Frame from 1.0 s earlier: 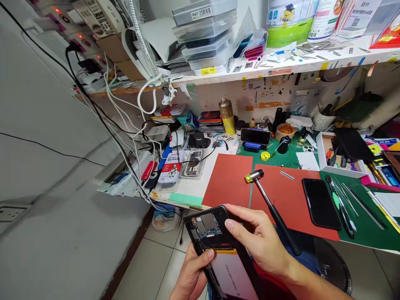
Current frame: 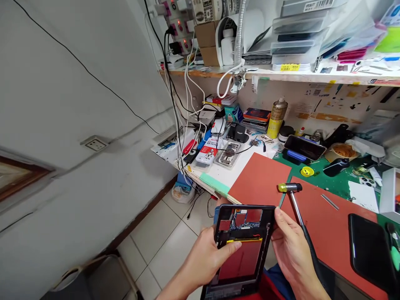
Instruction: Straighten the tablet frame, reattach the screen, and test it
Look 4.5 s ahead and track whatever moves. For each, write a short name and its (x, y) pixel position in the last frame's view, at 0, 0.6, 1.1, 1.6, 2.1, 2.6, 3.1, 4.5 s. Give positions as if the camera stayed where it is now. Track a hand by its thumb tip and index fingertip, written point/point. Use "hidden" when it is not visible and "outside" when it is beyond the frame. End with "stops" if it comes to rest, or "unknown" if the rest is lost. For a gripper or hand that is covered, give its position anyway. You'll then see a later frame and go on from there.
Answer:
black tablet with exposed internals: (240, 253) (241, 231) (249, 170) (252, 166) (249, 173) (250, 171) (252, 170) (253, 166)
small mallet with yellow and black head: (301, 222) (301, 222) (300, 212) (325, 197) (274, 187) (282, 188) (285, 187) (287, 197)
left hand: (242, 242)/(245, 229) (234, 227)/(239, 219) (247, 171)/(247, 168) (250, 171)/(252, 162) (248, 175)/(254, 170) (248, 176)/(255, 173) (249, 176)/(255, 171) (250, 176)/(257, 178)
right hand: (274, 209)/(265, 208) (297, 210)/(282, 203) (298, 212)/(299, 222) (319, 206)/(312, 190) (277, 198)/(261, 175) (286, 200)/(266, 179) (287, 199)/(272, 181) (295, 204)/(277, 181)

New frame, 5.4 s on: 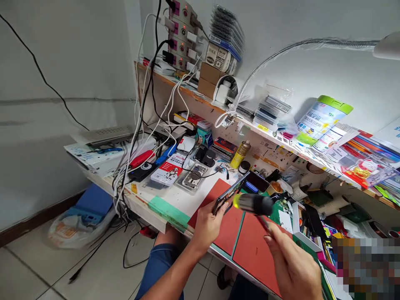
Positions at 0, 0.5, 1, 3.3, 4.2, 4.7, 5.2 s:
black tablet with exposed internals: (229, 193) (231, 244) (248, 275) (225, 297) (228, 297) (229, 293) (221, 279)
small mallet with yellow and black head: (267, 231) (271, 257) (286, 261) stops
left hand: (226, 204)/(229, 201) (231, 225)/(227, 209) (254, 255)/(245, 230) unknown
right hand: (271, 241)/(266, 223) (271, 258)/(269, 263) (280, 277)/(263, 260) (252, 287)/(233, 279) (244, 290)/(227, 284) (250, 287)/(234, 283) (248, 277)/(232, 268)

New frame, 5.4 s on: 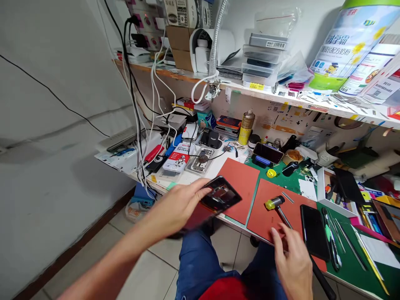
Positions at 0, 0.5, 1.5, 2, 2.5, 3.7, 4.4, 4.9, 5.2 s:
black tablet with exposed internals: (200, 208) (164, 183) (154, 196) (154, 199) (155, 199) (154, 199) (172, 203) (231, 236) (242, 239)
small mallet with yellow and black head: (290, 227) (287, 223) (228, 176) (225, 174) (221, 176) (224, 179) (277, 215) (286, 228) (286, 228)
left hand: (209, 189)/(215, 187) (194, 174)/(195, 173) (187, 180)/(190, 180) (183, 182)/(191, 178) (183, 184)/(191, 179) (181, 184)/(189, 182) (189, 178)/(194, 175) (229, 192)/(226, 179) (232, 203)/(227, 188)
right hand: (271, 234)/(275, 225) (286, 224)/(290, 231) (232, 177)/(231, 173) (230, 177)/(226, 171) (226, 178)/(223, 173) (227, 181)/(225, 176) (270, 212)/(271, 218) (269, 225)/(254, 215) (269, 223)/(258, 218)

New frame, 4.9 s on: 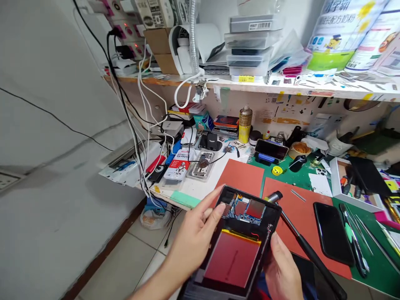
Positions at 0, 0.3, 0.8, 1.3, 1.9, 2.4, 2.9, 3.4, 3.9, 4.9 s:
black tablet with exposed internals: (234, 250) (246, 253) (249, 257) (246, 255) (247, 257) (244, 254) (244, 256) (248, 255) (241, 269) (237, 246)
left hand: (225, 203)/(225, 185) (231, 215)/(227, 195) (226, 224)/(222, 206) (221, 229)/(219, 213) (218, 229)/(217, 215) (217, 234)/(217, 221) (217, 242)/(217, 228) (220, 240)/(218, 227) (228, 240)/(225, 223) (210, 216)/(211, 201)
right hand: (277, 232)/(260, 220) (276, 231)/(264, 223) (275, 236)/(265, 229) (273, 235)/(260, 225) (275, 244)/(263, 227) (273, 243)/(263, 230) (272, 241)/(260, 230) (277, 241)/(265, 230) (266, 236)/(253, 232) (269, 229)/(257, 217)

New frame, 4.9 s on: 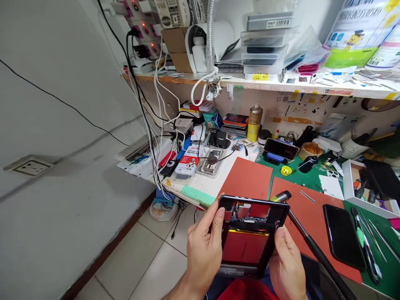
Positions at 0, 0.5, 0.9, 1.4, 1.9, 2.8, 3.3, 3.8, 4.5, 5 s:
black tablet with exposed internals: (248, 239) (236, 219) (233, 230) (235, 248) (239, 244) (241, 256) (240, 253) (242, 248) (240, 244) (232, 237)
left hand: (222, 209)/(223, 195) (207, 190)/(209, 172) (204, 193)/(207, 176) (204, 193)/(210, 182) (220, 230)/(229, 190) (204, 237)/(221, 201) (207, 218)/(219, 191) (228, 220)/(229, 207) (228, 229)/(222, 216) (221, 229)/(214, 217)
right hand: (278, 226)/(266, 214) (267, 211)/(256, 199) (268, 212)/(259, 199) (271, 232)/(261, 218) (258, 205)/(245, 203) (267, 217)/(252, 214) (269, 217)/(255, 214) (275, 216)/(261, 221) (273, 224)/(253, 221) (268, 225)/(249, 225)

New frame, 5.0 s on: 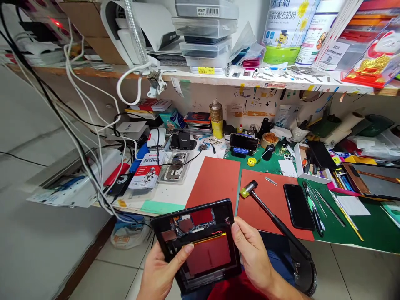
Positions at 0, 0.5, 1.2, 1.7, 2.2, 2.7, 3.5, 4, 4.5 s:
black tablet with exposed internals: (200, 247) (175, 241) (120, 202) (132, 194) (137, 185) (139, 184) (136, 183) stops
small mallet with yellow and black head: (273, 217) (273, 217) (261, 205) (265, 201) (213, 154) (201, 147) (199, 154) (197, 147) (191, 148)
left hand: (189, 242)/(182, 230) (141, 238)/(114, 208) (120, 182)/(125, 188) (125, 180)/(137, 165) (124, 178)/(138, 162) (126, 177)/(142, 163) (119, 175)/(138, 162) (122, 172)/(138, 161) (121, 171)/(139, 159)
right hand: (232, 224)/(216, 229) (207, 221)/(193, 224) (249, 194)/(257, 192) (253, 204)/(260, 209) (198, 158)/(196, 153) (188, 154)/(186, 150) (189, 153)/(187, 150) (186, 149)/(186, 147) (183, 147)/(182, 145)

